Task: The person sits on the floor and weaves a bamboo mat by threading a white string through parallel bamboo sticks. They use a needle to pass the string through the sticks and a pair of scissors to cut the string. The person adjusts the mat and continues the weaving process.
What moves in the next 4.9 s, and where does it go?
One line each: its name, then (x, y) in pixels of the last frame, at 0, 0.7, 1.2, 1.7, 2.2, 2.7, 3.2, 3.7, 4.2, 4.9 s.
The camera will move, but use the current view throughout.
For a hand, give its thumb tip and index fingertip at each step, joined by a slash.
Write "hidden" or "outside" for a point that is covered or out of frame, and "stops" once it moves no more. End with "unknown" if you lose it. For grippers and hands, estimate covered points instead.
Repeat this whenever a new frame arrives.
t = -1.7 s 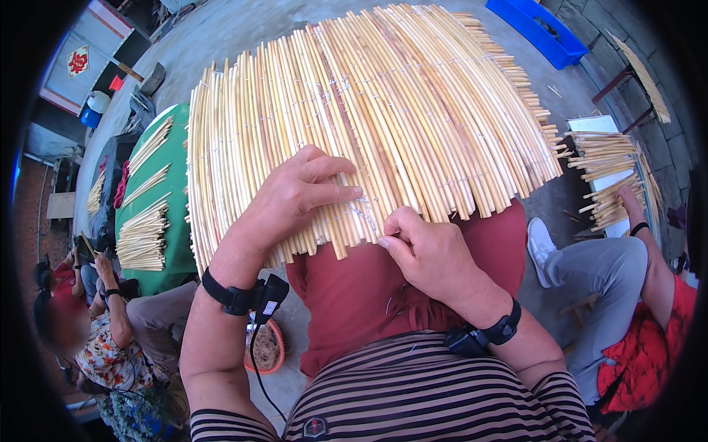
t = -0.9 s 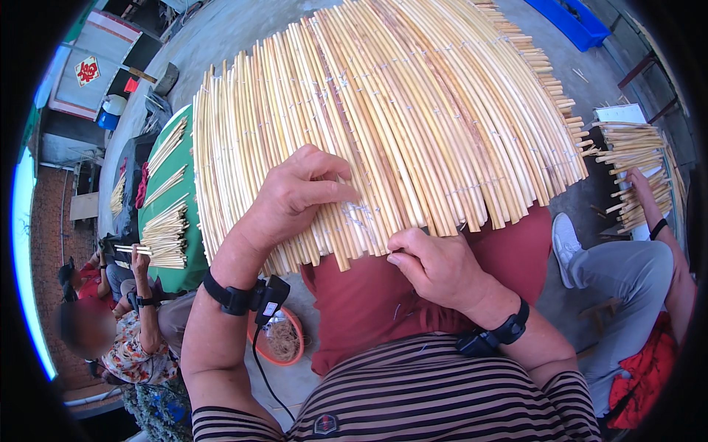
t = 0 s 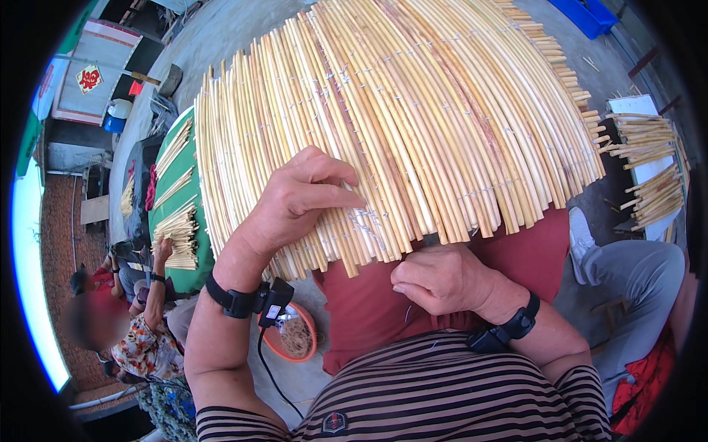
left hand: (333, 202)/(360, 202) (334, 202)/(361, 198) (337, 197)/(353, 195) (344, 193)/(359, 179) (335, 203)/(357, 181) (346, 206)/(342, 197) (332, 193)/(336, 182) (301, 206)/(314, 193) (315, 213)/(325, 202) (339, 220)/(344, 216)
right hand: (403, 285)/(403, 282) (401, 284)/(412, 281) (401, 286)/(399, 268) (398, 277)/(384, 233) (405, 273)/(385, 236) (407, 269)/(385, 236) (409, 268)/(386, 235) (407, 267)/(382, 235) (406, 267)/(382, 235) (402, 247)/(411, 240)

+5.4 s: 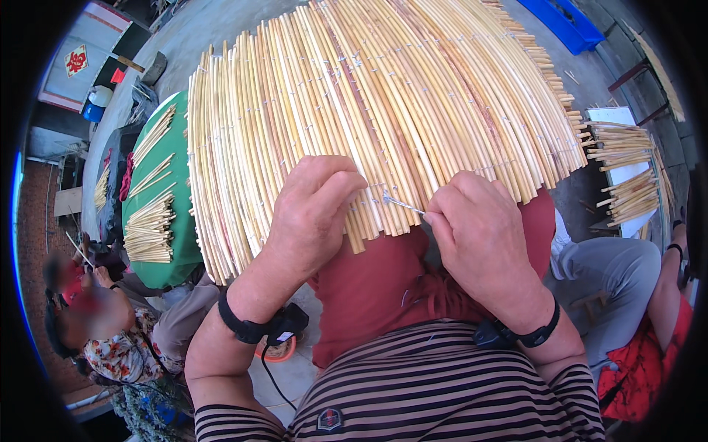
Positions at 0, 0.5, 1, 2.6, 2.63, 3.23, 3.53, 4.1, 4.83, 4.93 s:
bamboo stick mat: (374, 116) (374, 116) (376, 115) (356, 127) (356, 126) (368, 122) (376, 116) (374, 116) (385, 100) (386, 99)
length of white string: (403, 204) (403, 195) (418, 189) (398, 200) (398, 200) (397, 199) (390, 191) stops
left hand: (351, 192)/(360, 181) (398, 228)/(385, 177) (394, 226)/(387, 173) (383, 183)/(382, 178) (383, 183)/(382, 178) (377, 178)/(380, 175) (355, 174)/(374, 156) (356, 176)/(374, 160) (346, 188)/(377, 167) (344, 188)/(375, 167)
right hand: (437, 215)/(448, 217) (451, 164)/(446, 167) (464, 149)/(464, 149) (417, 227)/(419, 226) (416, 228)/(417, 227) (403, 233)/(430, 227) (401, 225)/(430, 220) (418, 207)/(421, 173) (419, 204)/(420, 184) (422, 205)/(420, 184)

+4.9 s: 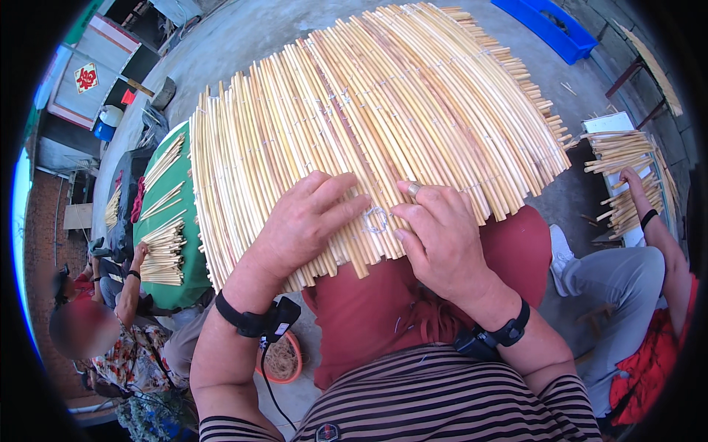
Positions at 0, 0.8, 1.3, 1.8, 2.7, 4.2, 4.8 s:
length of white string: (375, 220) (375, 220) (375, 220) (379, 220) (374, 214) (398, 235) (406, 210)
left hand: (336, 218)/(363, 199) (343, 198)/(361, 189) (352, 203)/(359, 191) (356, 196)/(355, 185) (328, 197)/(328, 186) (348, 235)/(350, 209) (371, 242)/(373, 209)
right hand: (406, 233)/(402, 213) (410, 230)/(404, 215) (411, 230)/(406, 217) (411, 231)/(405, 218) (415, 229)/(406, 215) (430, 244)/(432, 242) (428, 194)/(423, 196)

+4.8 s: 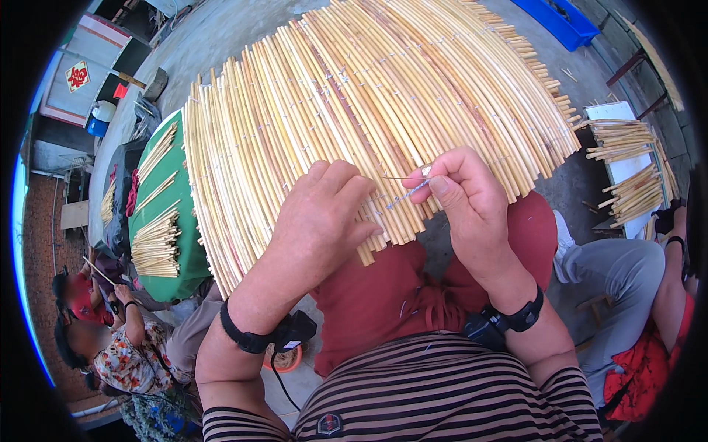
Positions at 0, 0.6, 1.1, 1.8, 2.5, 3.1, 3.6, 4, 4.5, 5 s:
long metal needle: (396, 178) (400, 152) (350, 185) (275, 184) hidden hidden hidden hidden hidden hidden
length of white string: (409, 193) (408, 178) (365, 201) (347, 209) (339, 249) (367, 257) (367, 277) (394, 285) (425, 295) (452, 302)
blue-handled scissors: hidden hidden (505, 291) (507, 295) (417, 289) (388, 259) (385, 256) (580, 293) hidden hidden
left hand: (371, 228)/(373, 192) (397, 192)/(397, 190) (314, 173)/(326, 177) (290, 209)/(295, 203) (321, 283)/(319, 275) (369, 306)/(367, 294) (362, 316)/(363, 304) (374, 315)/(377, 319) (434, 305)/(437, 307) (447, 314)/(449, 313)
right hand: (432, 176)/(427, 178) (440, 168)/(434, 152) (523, 304)/(529, 301) (506, 298)/(507, 288) (453, 292)/(406, 308) (428, 240)/(373, 284) (427, 241)/(376, 286) (582, 332)/(542, 293) (508, 288)/(512, 284) (457, 320)/(456, 306)

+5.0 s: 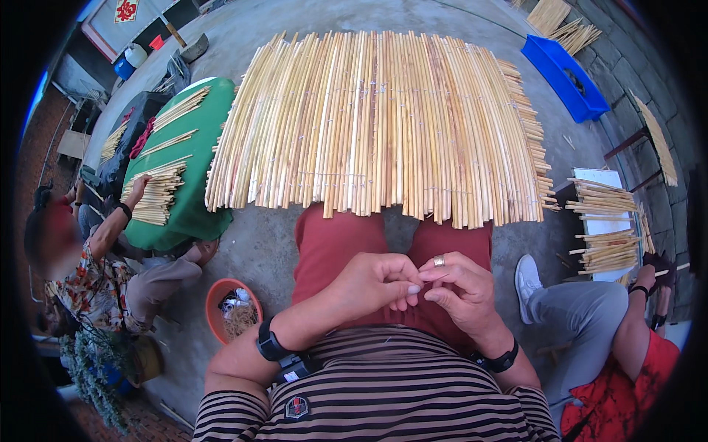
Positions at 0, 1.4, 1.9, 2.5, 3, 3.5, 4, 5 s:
bamboo stick mat: (376, 122) (376, 122) (376, 122) (392, 128) (403, 113) outside outside (391, 77)
long metal needle: hidden hidden hidden hidden hidden (407, 306) (432, 271) (468, 213)
length of white string: (421, 290) hidden hidden (323, 295) stops
left hand: (417, 288)/(419, 289) (396, 263)/(393, 253) (275, 278)/(283, 281) (296, 195)/(317, 175) (323, 191)/(320, 167) (132, 135)/(134, 110) (281, 10)/outside (219, 186)/(198, 182)
right hand: (425, 294)/(426, 279) (409, 256)/(417, 255) (438, 278)/(444, 277) (451, 234)/(455, 233) (426, 249)/(429, 245) (418, 293)/(422, 290) (432, 284)/(435, 285) (460, 215)/(461, 219)

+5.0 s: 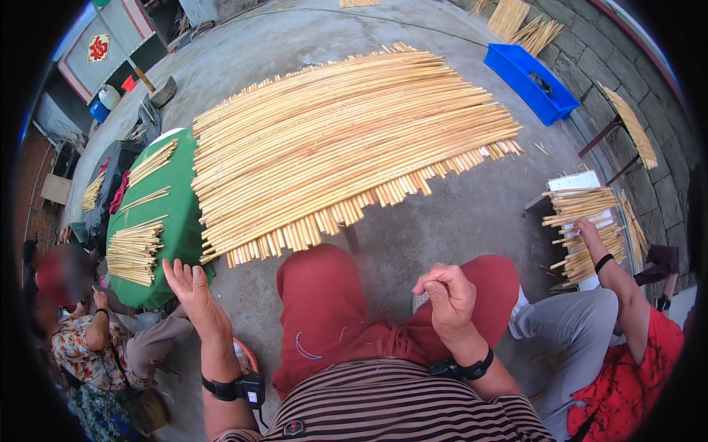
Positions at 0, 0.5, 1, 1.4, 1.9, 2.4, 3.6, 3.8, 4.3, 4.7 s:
bamboo stick mat: (348, 144) (340, 141) (321, 150) (327, 143) (333, 149) stops
long metal needle: (436, 277) hidden hidden hidden hidden hidden (349, 284) hidden hidden hidden
ball of white string: hidden hidden hidden hidden hidden (212, 350) (212, 350) (206, 353) (200, 284) (346, 227)
left hand: (198, 266)/(178, 258) (220, 229)/(240, 220) (225, 228)/(241, 213) (211, 231)/(237, 213) (254, 267)/(273, 257) (209, 394)/(211, 393) (267, 356)/(259, 350) (239, 350)/(228, 342) (202, 300)/(211, 246) (342, 258)/(336, 178)
right hand: (428, 281)/(430, 282) (393, 199)/(397, 197) (400, 192)/(402, 193) (397, 195)/(401, 198) (364, 244)/(365, 245) (311, 339)/(316, 335) (346, 296)/(350, 300) (295, 326)/(304, 320) (296, 261)/(298, 253) (377, 212)/(382, 197)

